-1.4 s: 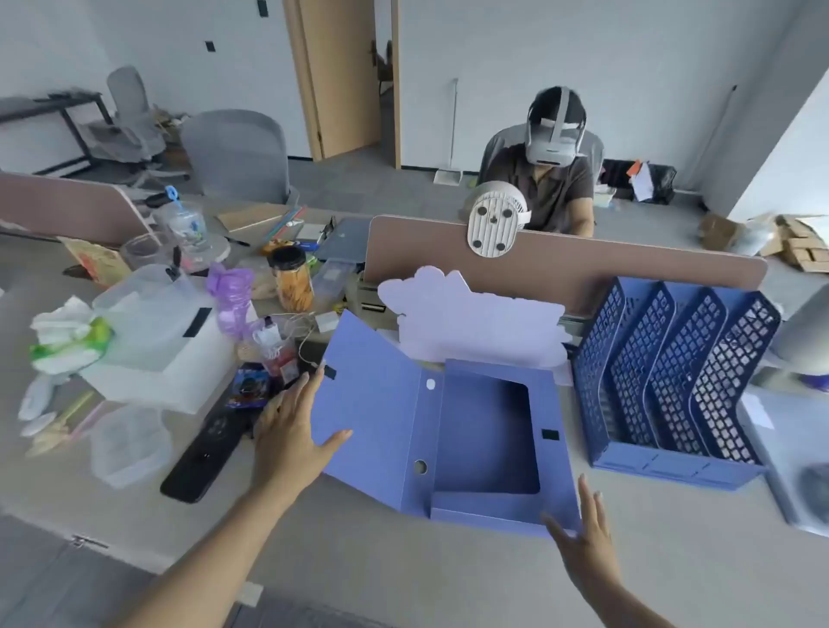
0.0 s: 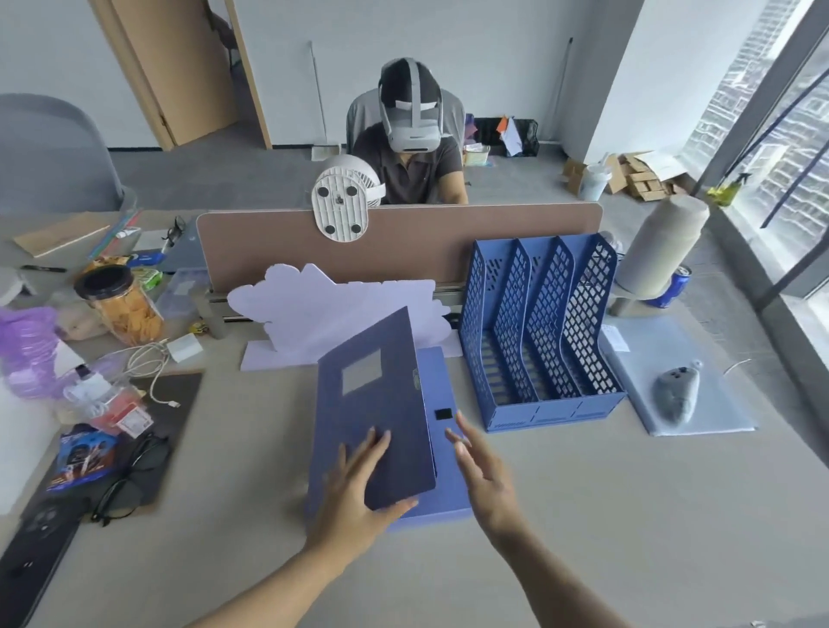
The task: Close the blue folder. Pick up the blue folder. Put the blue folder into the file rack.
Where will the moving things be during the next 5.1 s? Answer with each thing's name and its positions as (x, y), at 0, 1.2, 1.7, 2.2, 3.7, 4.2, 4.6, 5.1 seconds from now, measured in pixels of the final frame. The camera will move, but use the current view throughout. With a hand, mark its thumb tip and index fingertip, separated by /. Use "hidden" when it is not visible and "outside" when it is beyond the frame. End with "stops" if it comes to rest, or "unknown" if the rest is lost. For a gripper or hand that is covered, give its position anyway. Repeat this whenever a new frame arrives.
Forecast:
blue box folder: (386, 427) (402, 435) (401, 435) (402, 437) (543, 358) (560, 300) (562, 298) (540, 288)
left hand: (414, 500)/(385, 429) (384, 493)/(325, 443) (387, 499)/(348, 415) (393, 501)/(353, 411) (489, 364)/(469, 295) (525, 250)/(513, 236) (531, 240)/(532, 237) (523, 249)/(523, 241)
right hand: (456, 448)/(454, 418) (467, 506)/(470, 469) (473, 496)/(461, 433) (441, 465)/(456, 412) (605, 396)/(670, 294) (564, 362)/(649, 286) (553, 351)/(627, 288) (518, 355)/(572, 306)

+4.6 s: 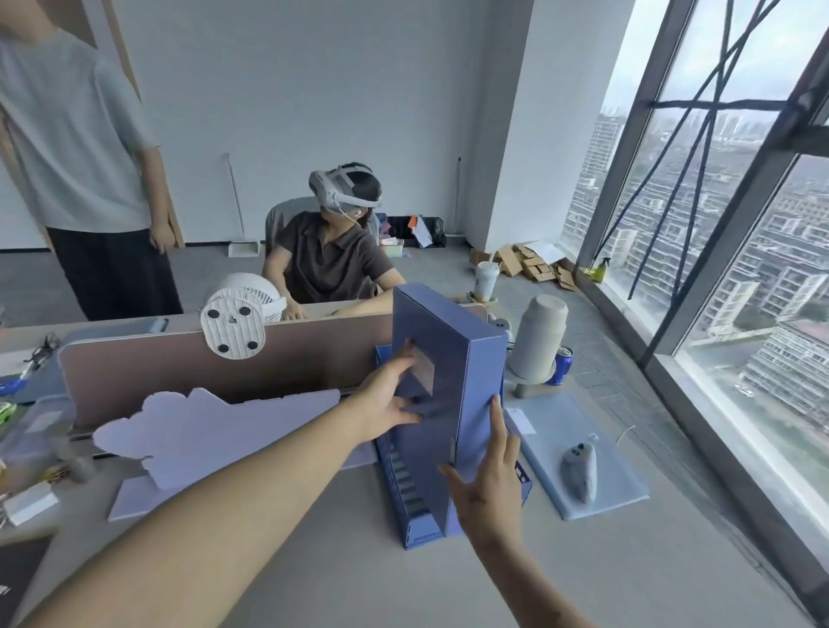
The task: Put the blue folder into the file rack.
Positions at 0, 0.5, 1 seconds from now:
blue box folder: (447, 408) (432, 394) (426, 412)
left hand: (415, 354)/(419, 348) (412, 359)/(413, 349) (406, 402)/(415, 386)
right hand: (445, 463)/(494, 399) (420, 465)/(461, 411) (417, 500)/(458, 446)

